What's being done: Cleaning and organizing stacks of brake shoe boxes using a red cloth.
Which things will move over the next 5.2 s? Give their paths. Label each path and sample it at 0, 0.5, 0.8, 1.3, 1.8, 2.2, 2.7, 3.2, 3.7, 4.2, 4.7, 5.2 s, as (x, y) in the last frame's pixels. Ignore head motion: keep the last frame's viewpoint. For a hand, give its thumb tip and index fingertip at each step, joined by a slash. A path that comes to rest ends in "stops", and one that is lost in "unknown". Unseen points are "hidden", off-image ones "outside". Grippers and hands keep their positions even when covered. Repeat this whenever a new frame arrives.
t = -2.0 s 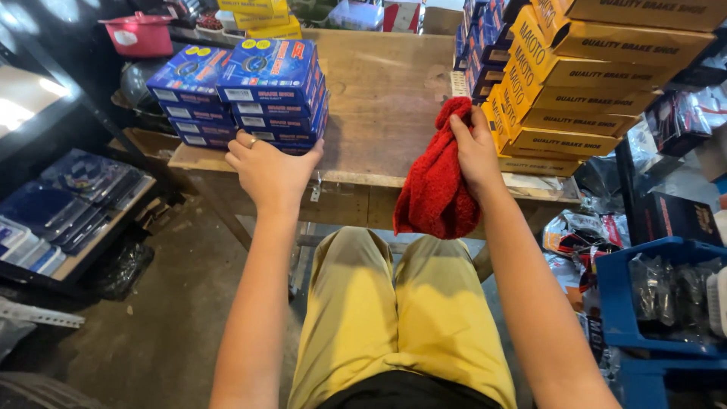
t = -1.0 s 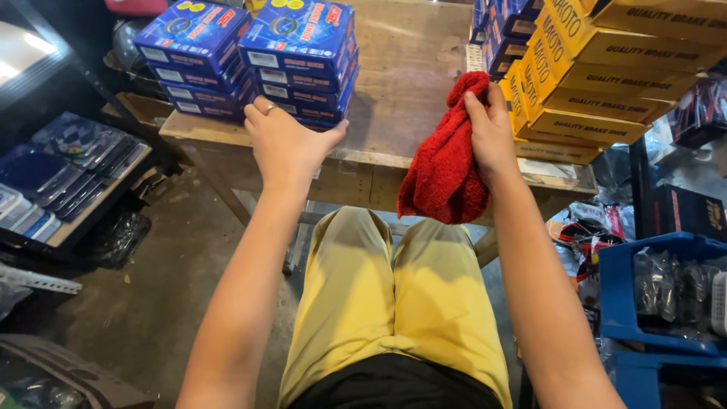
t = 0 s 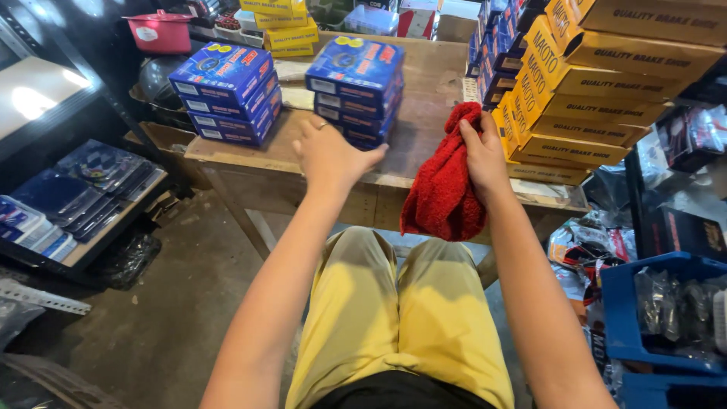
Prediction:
stack of blue brake shoe boxes: (357, 91) (404, 75) (406, 79) (421, 48) (441, 22) (444, 18) (442, 31) stops
stack of blue brake shoe boxes: (229, 93) (229, 93) (229, 93) (229, 93) (229, 93) (229, 93) (229, 93) (229, 93) (230, 90) (246, 106) (324, 95) (369, 80)
left hand: (384, 150)/(318, 122) (429, 130)/(362, 101) (421, 136)/(362, 106) (434, 107)/(383, 78) (443, 77)/(407, 60) (443, 72)/(405, 51) (380, 88)/(375, 55) (262, 128)/(162, 90) (266, 141)/(185, 112) (277, 157)/(198, 121) (336, 150)/(285, 97) (380, 136)/(332, 84)

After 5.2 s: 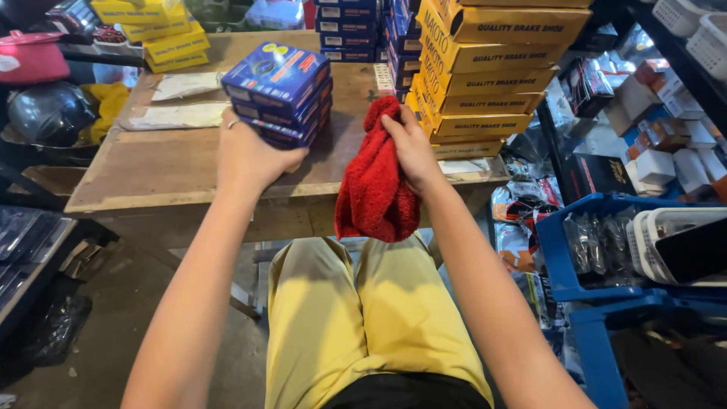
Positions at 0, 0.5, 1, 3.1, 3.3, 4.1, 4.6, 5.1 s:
red cloth: (376, 182) (376, 178) (374, 172) (383, 189) (384, 187) (376, 179) (387, 206) (423, 208)
stack of blue brake shoe boxes: (281, 94) (278, 70) (280, 44) (290, 21) stops
yellow KRX brake shoe box: hidden hidden hidden outside (239, 67) (327, 134) (336, 134) (343, 137)
left hand: (306, 153)/(239, 106) (312, 97)/(245, 73) (305, 61)/(245, 43) outside (269, 103)/(206, 36) (309, 156)/(283, 112) (314, 154)/(306, 120) (336, 128)/(315, 96)
right hand: (379, 124)/(377, 112) (385, 121)/(382, 110) (383, 126)/(378, 113) (396, 129)/(402, 120) (397, 125)/(401, 115) (359, 127)/(368, 109) (356, 146)/(357, 143) (398, 145)/(396, 138)

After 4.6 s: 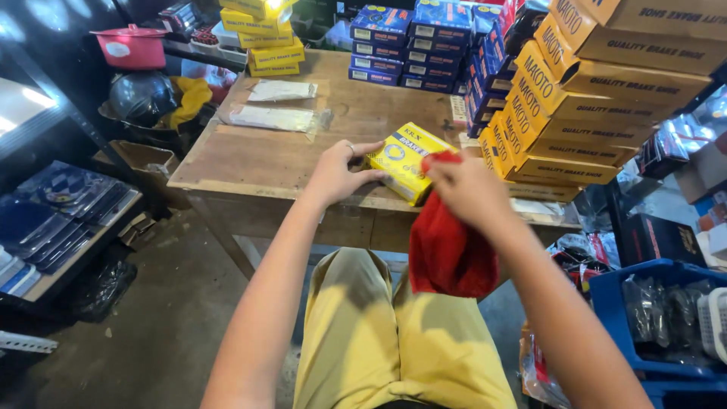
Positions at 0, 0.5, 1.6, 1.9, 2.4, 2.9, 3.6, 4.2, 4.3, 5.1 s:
red cloth: (450, 239) (487, 247) (460, 236) (441, 218) (441, 225) (439, 200) (439, 229) (441, 236) (461, 246) (435, 224)
yellow KRX brake shoe box: (409, 161) (416, 165) (395, 151) (390, 156) (393, 155) (393, 154) (392, 153) (394, 156) (395, 156) (388, 155)
left hand: (385, 176)/(383, 144) (413, 156)/(396, 123) (410, 196)/(399, 104) (409, 197)/(397, 112) (409, 190)/(389, 115) (408, 189)/(386, 114) (406, 193)/(386, 114) (401, 195)/(386, 114) (406, 196)/(388, 115) (407, 194)/(391, 119)
right hand: (430, 176)/(429, 173) (472, 182)/(469, 174) (420, 171)/(413, 162) (415, 135)/(410, 131) (421, 151)/(417, 147) (432, 133)/(427, 115) (413, 181)/(405, 177) (414, 190)/(410, 189) (437, 182)/(428, 183) (421, 146)/(416, 143)

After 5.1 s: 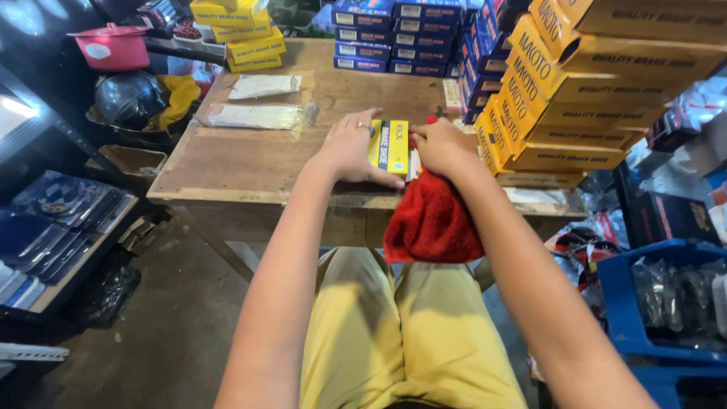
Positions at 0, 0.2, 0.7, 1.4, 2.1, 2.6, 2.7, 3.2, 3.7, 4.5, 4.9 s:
red cloth: (433, 216) (425, 222) (443, 220) (450, 231) (453, 232) (457, 213) (448, 190) (442, 227) (429, 220) (448, 227) (436, 227)
right hand: (413, 135)/(409, 131) (417, 172)/(412, 167) (414, 142)/(412, 138) (410, 156)/(406, 146) (420, 160)/(412, 156) (422, 148)/(418, 142) (425, 106)/(428, 74) (401, 165)/(390, 158) (398, 166)/(392, 157) (421, 156)/(421, 150) (407, 155)/(407, 152)

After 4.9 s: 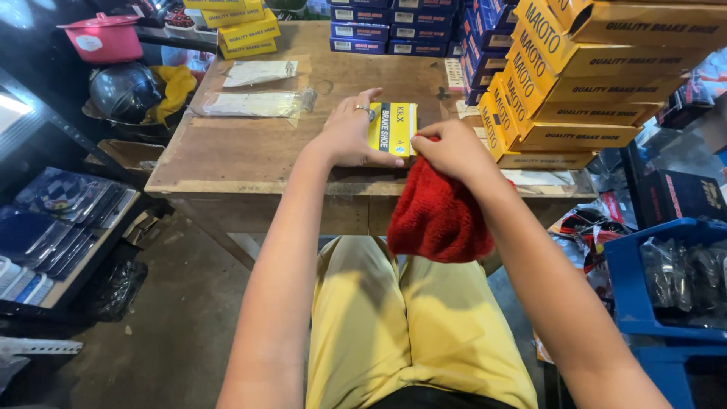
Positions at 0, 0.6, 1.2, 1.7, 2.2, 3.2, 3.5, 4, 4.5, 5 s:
red cloth: (438, 214) (441, 206) (448, 213) (440, 192) (434, 189) (450, 172) (459, 168) (462, 155) (454, 145) (456, 142)
left hand: (401, 170)/(378, 92) (401, 171)/(394, 97) (396, 173)/(397, 94) (419, 154)/(384, 80) (401, 165)/(406, 124) (387, 186)/(387, 109) (391, 171)/(400, 128) (405, 170)/(408, 130) (396, 154)/(398, 130) (394, 147)/(396, 122)
right hand: (408, 141)/(408, 138) (414, 138)/(413, 116) (416, 140)/(414, 128) (439, 118)/(451, 92) (436, 109)/(431, 94) (448, 173)/(440, 145) (464, 164)/(442, 139) (461, 163)/(465, 167) (437, 170)/(429, 147) (434, 173)/(423, 146)

